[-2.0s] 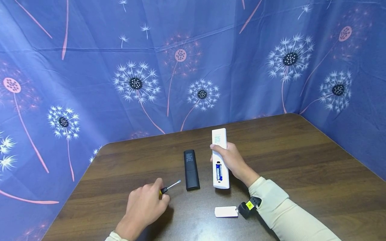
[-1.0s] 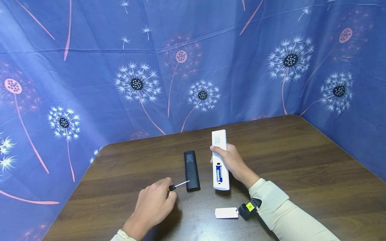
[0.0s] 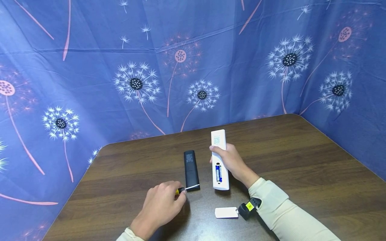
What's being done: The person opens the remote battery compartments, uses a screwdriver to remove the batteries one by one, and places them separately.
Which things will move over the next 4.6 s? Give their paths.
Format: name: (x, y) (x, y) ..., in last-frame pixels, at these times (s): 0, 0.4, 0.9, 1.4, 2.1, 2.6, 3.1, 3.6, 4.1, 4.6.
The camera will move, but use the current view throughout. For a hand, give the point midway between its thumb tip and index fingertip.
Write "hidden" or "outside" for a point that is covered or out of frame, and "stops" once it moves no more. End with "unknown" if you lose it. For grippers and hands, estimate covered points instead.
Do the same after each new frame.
screwdriver with yellow and black handle: (183, 189) (188, 189) (197, 187) (204, 186) (207, 185) (210, 185) (209, 184) (202, 179) (204, 181) (205, 187)
left hand: (185, 196) (193, 192) (202, 190) (208, 190) (213, 188) (216, 189) (216, 187) (208, 182) (210, 184) (211, 191)

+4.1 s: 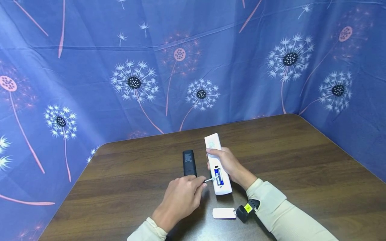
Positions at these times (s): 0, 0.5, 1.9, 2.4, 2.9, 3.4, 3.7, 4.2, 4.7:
screwdriver with yellow and black handle: (203, 182) (203, 187) stops
left hand: (209, 185) (210, 192) stops

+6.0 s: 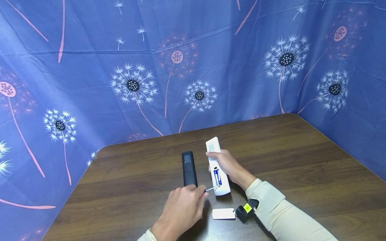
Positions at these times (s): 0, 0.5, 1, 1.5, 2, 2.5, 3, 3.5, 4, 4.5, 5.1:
blue and white battery: (216, 177) (216, 177) (216, 177) (216, 177) (217, 176) (218, 176) (220, 175) (221, 174) (222, 175) (223, 175) (214, 188)
left hand: (209, 197) (210, 198) (208, 199) (209, 199) (209, 198) (210, 196) (210, 195) (209, 194) (209, 195) (210, 190) (210, 190)

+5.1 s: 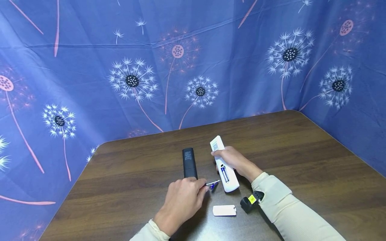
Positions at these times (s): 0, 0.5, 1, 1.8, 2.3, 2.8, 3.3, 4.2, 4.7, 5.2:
screwdriver with yellow and black handle: (204, 185) (204, 186) (201, 183) (199, 179) (200, 176) (200, 175) (202, 173) stops
blue and white battery: (214, 185) hidden hidden (201, 189) stops
left hand: (210, 188) (210, 188) (207, 186) (205, 181) (206, 178) (206, 178) (207, 177) stops

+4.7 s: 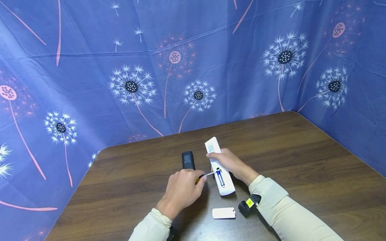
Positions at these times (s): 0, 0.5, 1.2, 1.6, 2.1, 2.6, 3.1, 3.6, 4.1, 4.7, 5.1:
screwdriver with yellow and black handle: (202, 175) (202, 176) (203, 178) (202, 179) (202, 179) (202, 179) (202, 179) (200, 180) (198, 180) (197, 181) (197, 182)
left hand: (208, 178) (208, 178) (209, 181) (208, 182) (209, 182) (207, 182) (207, 182) (205, 182) (204, 183) stops

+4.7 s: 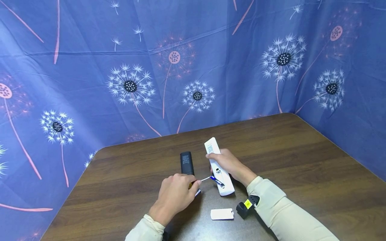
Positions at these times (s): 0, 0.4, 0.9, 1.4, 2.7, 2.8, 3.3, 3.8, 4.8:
screwdriver with yellow and black handle: (197, 182) (196, 183) (196, 184) (196, 186) (197, 187) (197, 187) (197, 186) (195, 184) (182, 181)
left hand: (201, 184) (201, 186) (201, 187) (201, 189) (203, 189) (203, 188) (203, 188) (202, 187) (187, 183)

